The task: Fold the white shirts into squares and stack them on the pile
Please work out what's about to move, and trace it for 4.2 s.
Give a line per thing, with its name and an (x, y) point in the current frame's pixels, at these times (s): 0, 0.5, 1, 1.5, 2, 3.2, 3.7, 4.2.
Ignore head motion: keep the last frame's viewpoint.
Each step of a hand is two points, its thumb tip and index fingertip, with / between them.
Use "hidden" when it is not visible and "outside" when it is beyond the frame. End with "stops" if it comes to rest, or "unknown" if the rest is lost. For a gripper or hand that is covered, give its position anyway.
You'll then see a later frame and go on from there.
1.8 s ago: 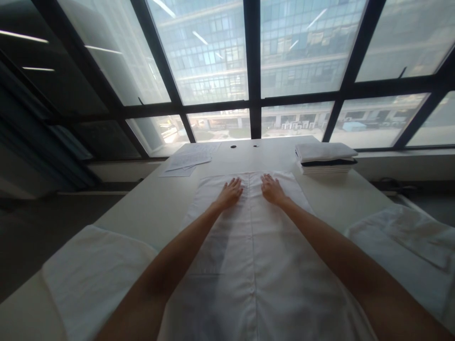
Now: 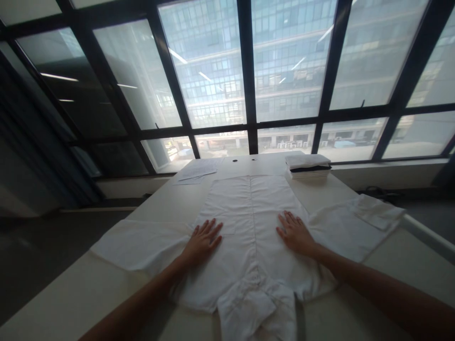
left hand: (220, 237)/(221, 224) (220, 232)/(222, 220) (218, 230)/(220, 218) (220, 226)/(221, 215) (272, 211)/(280, 211) unknown
right hand: (278, 228)/(279, 216) (291, 210)/(290, 202) (365, 212)/(365, 210) (356, 198)/(356, 198) (286, 210)/(287, 202) (305, 206)/(299, 202) (305, 206)/(297, 205) (301, 208)/(299, 208)

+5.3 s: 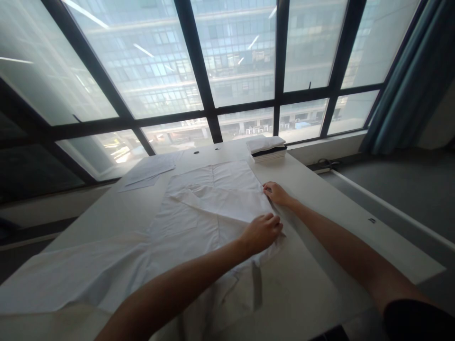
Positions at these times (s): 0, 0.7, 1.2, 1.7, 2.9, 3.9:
left hand: (280, 234)/(279, 233) (270, 213)/(269, 199) (275, 216)/(271, 197) (292, 252)/(290, 224) (193, 192)/(190, 187) unknown
right hand: (264, 191)/(262, 192) (264, 188)/(261, 190) (266, 189)/(263, 186) (265, 189)/(264, 186) (252, 204)/(253, 194) (266, 189)/(261, 191)

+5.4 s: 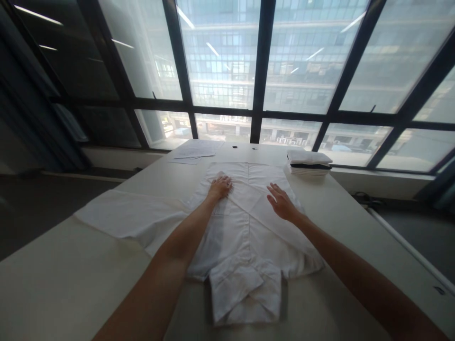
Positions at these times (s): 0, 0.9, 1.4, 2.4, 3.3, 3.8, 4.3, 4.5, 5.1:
left hand: (231, 184)/(231, 179) (231, 187)/(231, 182) (232, 188)/(231, 184) (92, 218)/(91, 215) (207, 223)/(218, 215) (216, 230)/(221, 227) (220, 244)/(224, 240) (222, 248)/(226, 242) (171, 192)/(181, 191)
right hand: (268, 196)/(266, 188) (254, 204)/(252, 197) (254, 204)/(251, 197) (256, 205)/(253, 198) (256, 204)/(253, 198) (235, 198)/(233, 200) (213, 212)/(215, 210) (217, 213)/(218, 210) (236, 173)/(238, 165)

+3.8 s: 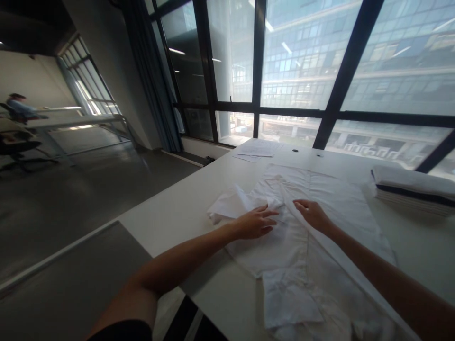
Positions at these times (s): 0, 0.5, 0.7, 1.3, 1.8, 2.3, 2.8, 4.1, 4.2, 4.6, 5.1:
left hand: (272, 230)/(277, 229) (276, 247)/(280, 245) (277, 251)/(282, 247) (244, 184)/(250, 185) (248, 198)/(252, 193) (251, 205)/(256, 196) (247, 196)/(251, 192) (250, 229)/(260, 219) (249, 229)/(259, 219) (229, 246)/(235, 245) (236, 226)/(232, 233)
right hand: (295, 204)/(292, 206) (271, 211)/(272, 210) (273, 213)/(274, 211) (304, 179)/(307, 170) (331, 181)/(341, 178) (347, 158)/(348, 155) (347, 184)/(347, 180) (340, 196)/(341, 193) (340, 196)/(341, 193) (339, 198)/(348, 193) (344, 204)/(358, 194)

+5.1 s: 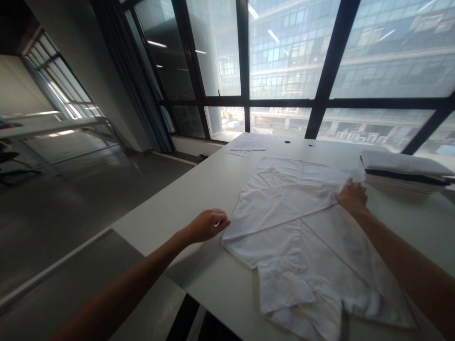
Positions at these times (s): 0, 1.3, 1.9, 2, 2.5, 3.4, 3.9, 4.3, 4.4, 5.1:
white hooded long-sleeve shirt: (301, 208) (297, 204) (297, 202) (299, 196) (300, 194) (305, 195) (310, 196) stops
left hand: (231, 222)/(228, 229) (248, 202)/(249, 191) (260, 212)/(264, 202) (263, 208)/(267, 198) (254, 217)/(264, 209) (274, 237)/(287, 225) (277, 265)/(299, 250) (285, 250)/(297, 245) (286, 248)/(296, 245) (288, 225)/(272, 230)
right hand: (335, 190)/(347, 179) (331, 187)/(334, 183) (327, 221)/(327, 208) (327, 215)/(328, 203) (330, 210)/(328, 200) (327, 247)/(315, 230) (347, 282)/(320, 253) (337, 269)/(321, 257) (336, 266)/(322, 256) (334, 248)/(330, 223)

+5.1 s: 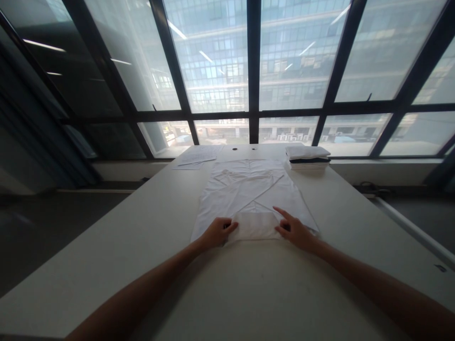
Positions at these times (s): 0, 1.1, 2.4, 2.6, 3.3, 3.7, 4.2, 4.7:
white hooded long-sleeve shirt: (252, 193) (252, 194) (252, 194) (252, 195) (261, 203) (268, 203) (264, 205) (253, 206)
left hand: (239, 223)/(227, 233) (261, 249)/(267, 226) (243, 247)/(244, 224) (243, 246)/(244, 228) (286, 296)/(292, 259) (240, 197)/(242, 191) (220, 207)/(221, 196) (205, 227)/(205, 215)
right hand: (277, 228)/(272, 209) (255, 239)/(252, 219) (272, 235)/(267, 220) (270, 239)/(260, 234) (286, 240)/(289, 240) (315, 232)/(311, 225) (322, 225)/(311, 213) (304, 207)/(295, 202)

